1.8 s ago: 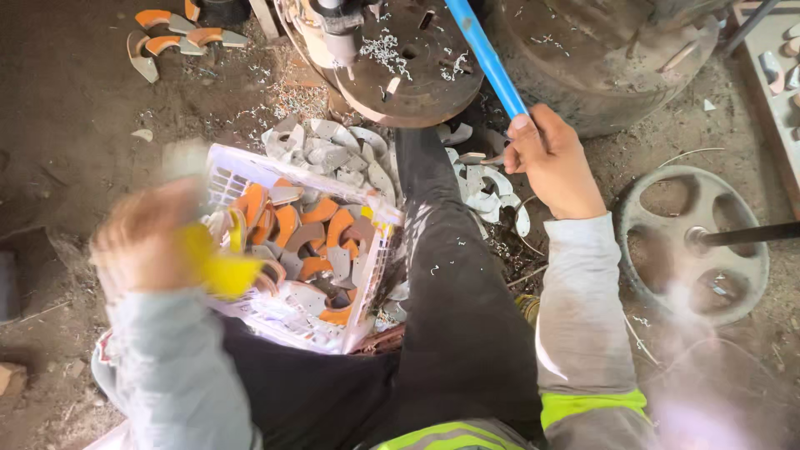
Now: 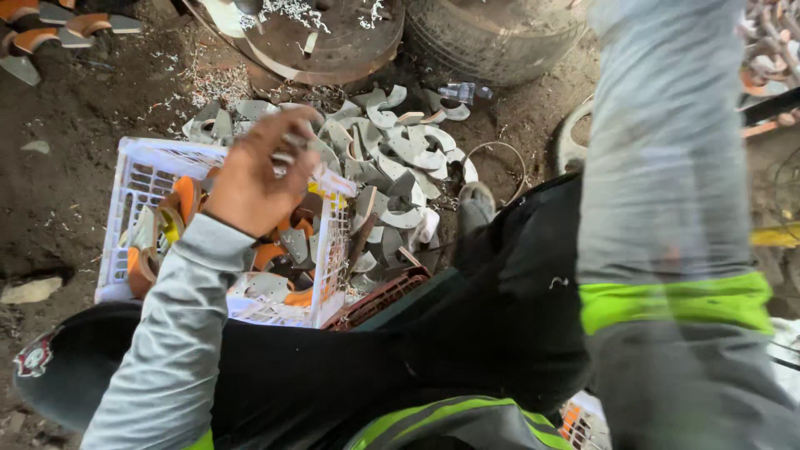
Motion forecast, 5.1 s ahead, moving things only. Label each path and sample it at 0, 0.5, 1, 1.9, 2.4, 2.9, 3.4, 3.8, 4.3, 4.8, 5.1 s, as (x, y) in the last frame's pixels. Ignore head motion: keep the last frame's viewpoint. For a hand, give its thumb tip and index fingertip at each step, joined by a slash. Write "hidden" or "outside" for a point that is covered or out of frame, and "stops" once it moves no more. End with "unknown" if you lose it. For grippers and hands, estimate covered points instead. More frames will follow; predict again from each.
left hand: (313, 151)/(308, 110) (435, 18)/outside unknown

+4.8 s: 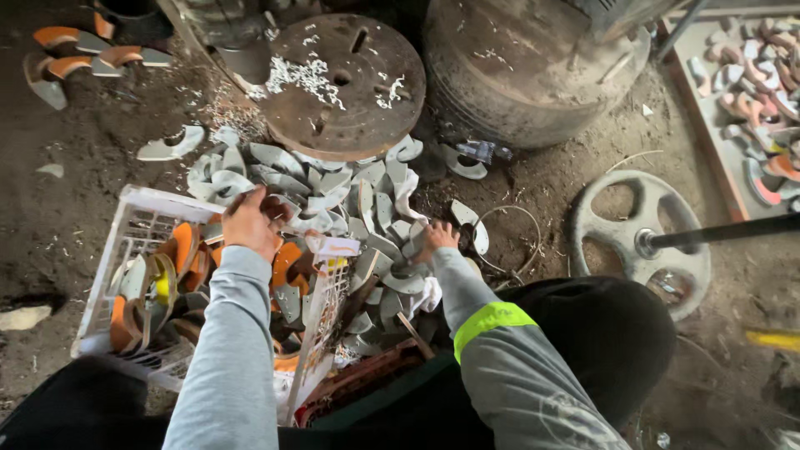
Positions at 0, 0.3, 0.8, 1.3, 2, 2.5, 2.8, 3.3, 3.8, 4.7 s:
white cloth: (428, 290) (428, 290) (428, 290) (428, 290) (428, 290) (413, 175) (410, 181) (314, 180) (335, 205) (335, 205)
grey curved piece: (470, 222) (470, 222) (470, 222) (470, 222) (464, 164) hidden hidden hidden hidden hidden
left hand: (264, 189)/(267, 189) (261, 194)/(263, 195) (261, 204)/(263, 206) (431, 298)/(430, 292) (427, 270)/(427, 264) (421, 277)/(421, 270) (422, 277)/(422, 275) (421, 293)/(421, 288) (373, 334)/(375, 323) (246, 231)/(241, 213)
right hand: (410, 270)/(429, 220) (420, 271)/(420, 238) (367, 195)/(365, 173) (475, 197)/(481, 174) (449, 194)/(464, 190) (395, 188)/(409, 177) (396, 178)/(397, 178) (289, 237)/(272, 210) (328, 209)/(330, 199) (576, 301)/(587, 254)

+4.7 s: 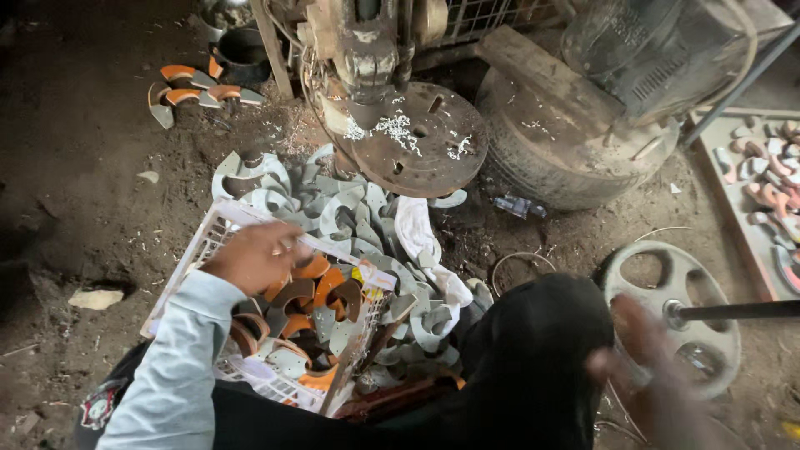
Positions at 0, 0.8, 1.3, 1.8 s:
blue drill press lever handle: hidden hidden (521, 72) (493, 104)
left hand: (308, 253)/(303, 237) (307, 276)/(306, 271) (305, 300)/(302, 282) (304, 213)/(299, 208)
right hand: (608, 354)/(618, 311) (470, 41)/(478, 43) (609, 103)/(554, 73) (571, 171)/(552, 148)

